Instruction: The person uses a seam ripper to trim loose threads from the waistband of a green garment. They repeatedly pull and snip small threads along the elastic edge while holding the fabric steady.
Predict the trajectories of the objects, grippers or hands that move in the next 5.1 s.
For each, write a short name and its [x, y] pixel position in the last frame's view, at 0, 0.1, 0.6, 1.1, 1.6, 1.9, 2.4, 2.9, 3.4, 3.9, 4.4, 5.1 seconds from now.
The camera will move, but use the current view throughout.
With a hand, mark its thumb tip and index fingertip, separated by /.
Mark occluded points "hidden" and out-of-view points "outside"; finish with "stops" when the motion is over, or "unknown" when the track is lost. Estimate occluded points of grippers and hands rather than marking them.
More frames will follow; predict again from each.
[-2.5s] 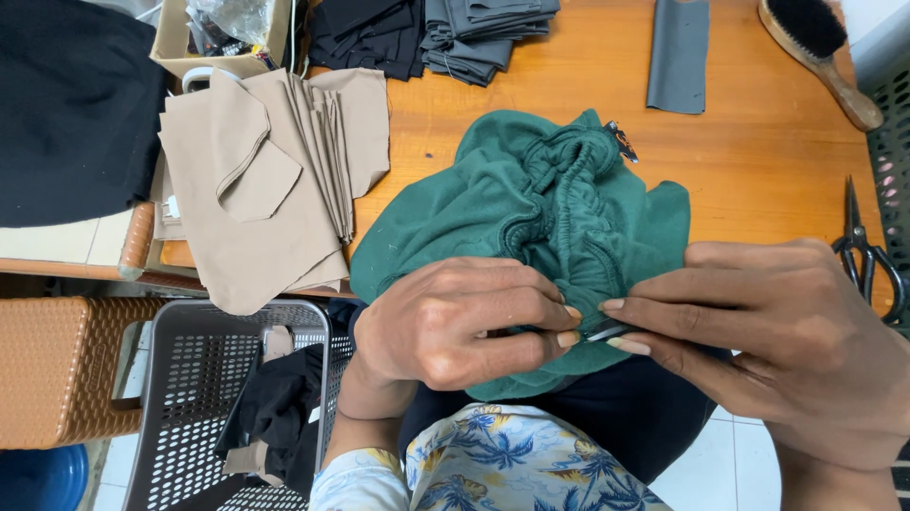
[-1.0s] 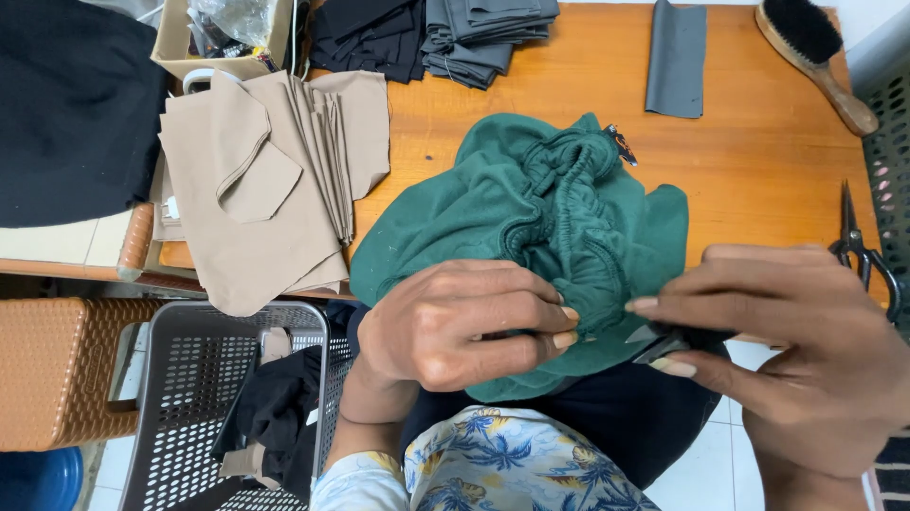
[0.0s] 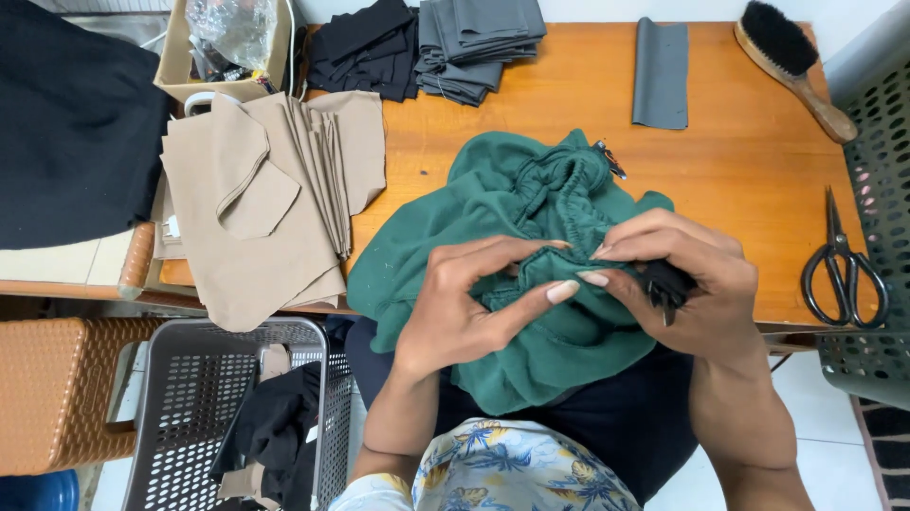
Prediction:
green garment with elastic waistband: [519, 263] [519, 261] [518, 264] [517, 241] [517, 239] [516, 240] [519, 245] [531, 249] [532, 264] [550, 275] [532, 265] [531, 260]
black thread snips: [664, 287] [660, 287] [646, 260] [645, 272] [648, 274] [648, 275] [649, 276] [692, 261] [680, 283] [666, 311] [644, 295] [617, 310]
left hand: [567, 293]/[563, 249] [571, 290]/[567, 246] [564, 271]/[555, 257] [577, 283]/[567, 266] [574, 283]/[567, 268] [574, 285]/[567, 270] [574, 285]/[568, 271] [541, 277]/[518, 278] [597, 335]/[595, 316] [578, 227]/[589, 230] [547, 183]/[537, 147] [528, 177]/[510, 132]
right hand: [595, 275]/[606, 258] [591, 275]/[601, 258] [635, 281]/[609, 217] [611, 283]/[606, 250] [610, 282]/[605, 256] [610, 281]/[604, 255] [614, 278]/[605, 258] [642, 244]/[641, 245] [631, 288]/[636, 279] [608, 314]/[624, 300] [600, 282]/[599, 288] [575, 294]/[596, 304]

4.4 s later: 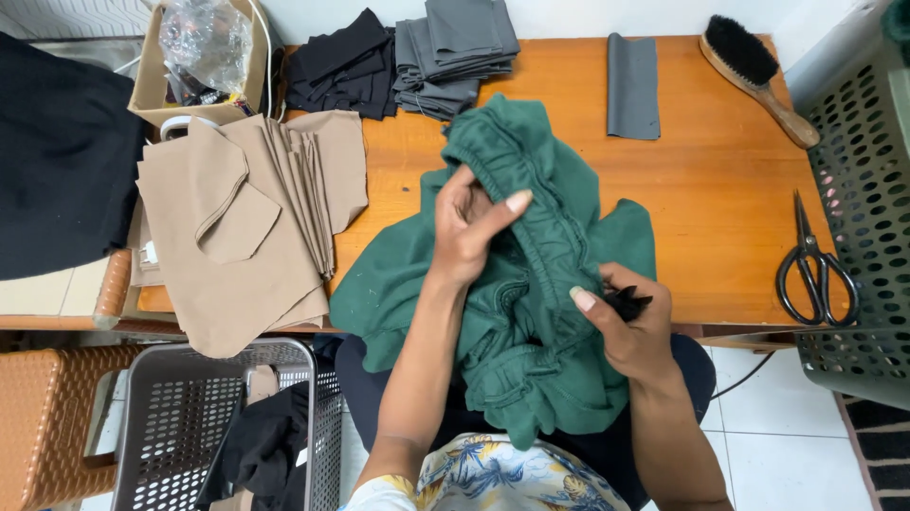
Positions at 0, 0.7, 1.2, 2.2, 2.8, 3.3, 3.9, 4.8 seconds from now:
black thread snips: [626, 302] [600, 319] [591, 314] [614, 264] [593, 245] [627, 278] [632, 303] [615, 316]
left hand: [525, 197]/[514, 162] [507, 191]/[488, 147] [519, 188]/[506, 168] [540, 228]/[521, 191] [530, 198]/[525, 198] [528, 194]/[528, 193] [519, 194]/[513, 188] [533, 224]/[513, 199]
right hand: [582, 291]/[582, 297] [558, 304]/[580, 313] [551, 298]/[574, 315] [558, 247]/[567, 240] [538, 242]/[561, 225] [572, 243]/[590, 237] [578, 270]/[599, 263] [571, 280]/[596, 261]

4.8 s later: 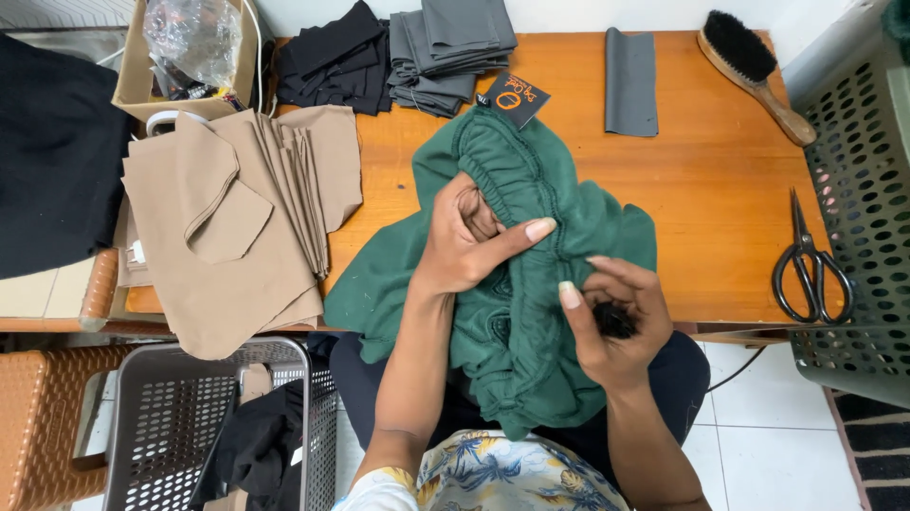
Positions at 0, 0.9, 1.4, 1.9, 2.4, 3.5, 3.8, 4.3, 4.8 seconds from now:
green garment with elastic waistband: [512, 277] [517, 286] [519, 296] [519, 298] [523, 303] [521, 280] [534, 301] [529, 301] [526, 313]
black thread snips: [614, 319] [679, 293] [617, 286] [713, 294] [736, 302] [670, 293] [704, 274] [684, 264] [679, 257]
left hand: [531, 226]/[511, 201] [560, 248]/[544, 226] [558, 254]/[543, 242] [571, 263]/[544, 245] [577, 278]/[547, 249] [551, 223]/[550, 212] [569, 241]/[562, 228] [577, 269]/[533, 274] [581, 278]/[572, 212]
right hand: [569, 283]/[595, 264] [641, 233]/[634, 244] [577, 230]/[572, 220] [681, 235]/[667, 246] [690, 235]/[719, 221] [619, 261]/[616, 279] [644, 233]/[646, 207] [620, 234]/[610, 261] [606, 232]/[603, 261]

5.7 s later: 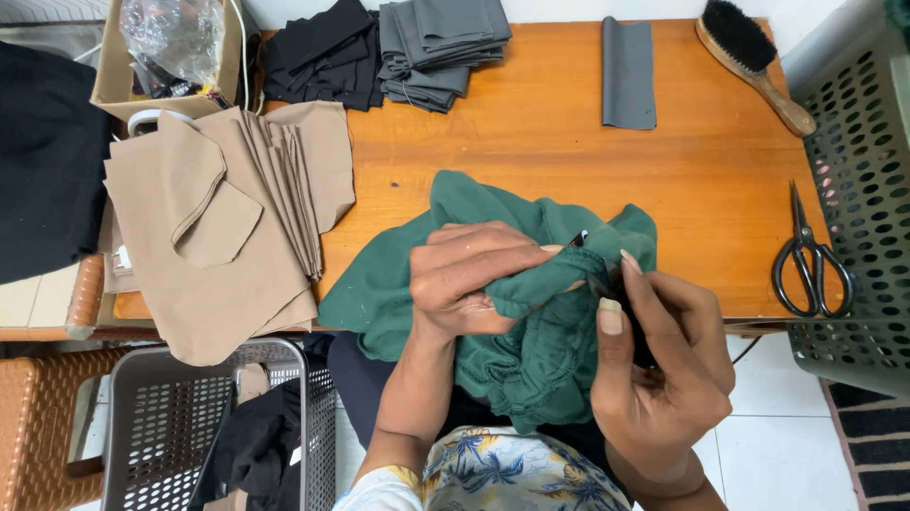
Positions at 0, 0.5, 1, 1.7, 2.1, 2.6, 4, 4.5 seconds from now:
green garment with elastic waistband: [519, 305] [518, 304] [522, 306] [521, 290] [528, 314] [530, 326] [534, 323] [538, 308]
black thread snips: [623, 301] [619, 300] [616, 292] [615, 301] [626, 281] [626, 280] [613, 245] [631, 238]
left hand: [532, 303]/[545, 255] [515, 308]/[545, 250] [523, 305]/[544, 250] [551, 285]/[552, 248] [545, 277]/[547, 240] [538, 295]/[540, 239] [558, 288]/[575, 261] [547, 262]/[554, 249]
right hand: [612, 309]/[632, 268] [609, 301]/[626, 262] [606, 298]/[621, 260] [592, 309]/[610, 256] [569, 256]/[576, 249] [582, 272]/[580, 284] [571, 261]/[573, 273] [598, 238]/[596, 188]

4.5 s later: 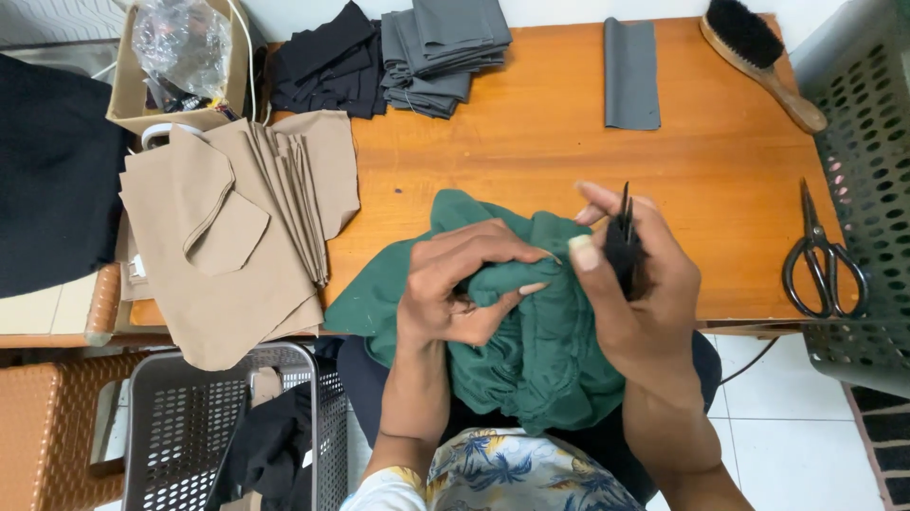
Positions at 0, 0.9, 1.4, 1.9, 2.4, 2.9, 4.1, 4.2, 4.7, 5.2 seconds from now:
green garment with elastic waistband: [529, 315] [519, 327] [517, 329] [517, 329] [520, 334] [521, 336] [520, 320] stops
black thread snips: [623, 244] [589, 318] [589, 317] [587, 313] [590, 313] [618, 321] [730, 251] [708, 278] [621, 320] [615, 320]
left hand: [538, 269]/[544, 256] [516, 303]/[537, 280] [515, 303]/[534, 281] [517, 302]/[531, 276] [523, 302]/[530, 277] [528, 302]/[534, 276] [524, 263]/[531, 240] [523, 262]/[528, 237] [519, 252]/[525, 226] [526, 248]/[524, 221]
right hand: [589, 244]/[588, 194] [582, 328]/[599, 285] [584, 327]/[599, 285] [579, 324]/[599, 282] [579, 318]/[597, 278] [569, 322]/[601, 265] [671, 210]/[670, 246] [631, 245]/[639, 246] [552, 281]/[566, 252] [570, 244]/[567, 240]

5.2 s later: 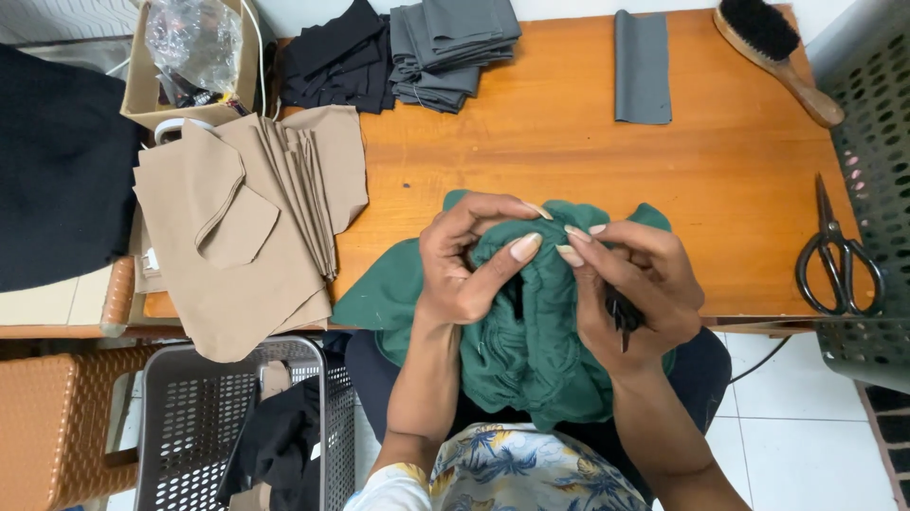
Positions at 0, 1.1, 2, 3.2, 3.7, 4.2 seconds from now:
black thread snips: [623, 309] [626, 308] [601, 286] [605, 289] [603, 283] [604, 291]
left hand: [534, 237]/[532, 210] [551, 237]/[545, 216] [559, 252]/[557, 226] [562, 255]/[559, 220] [572, 252]/[571, 220] [570, 251]/[569, 218]
right hand: [578, 233]/[574, 229] [614, 302]/[622, 262] [595, 290]/[604, 263] [588, 280]/[599, 256] [599, 260]/[597, 253] [599, 256]/[593, 253]

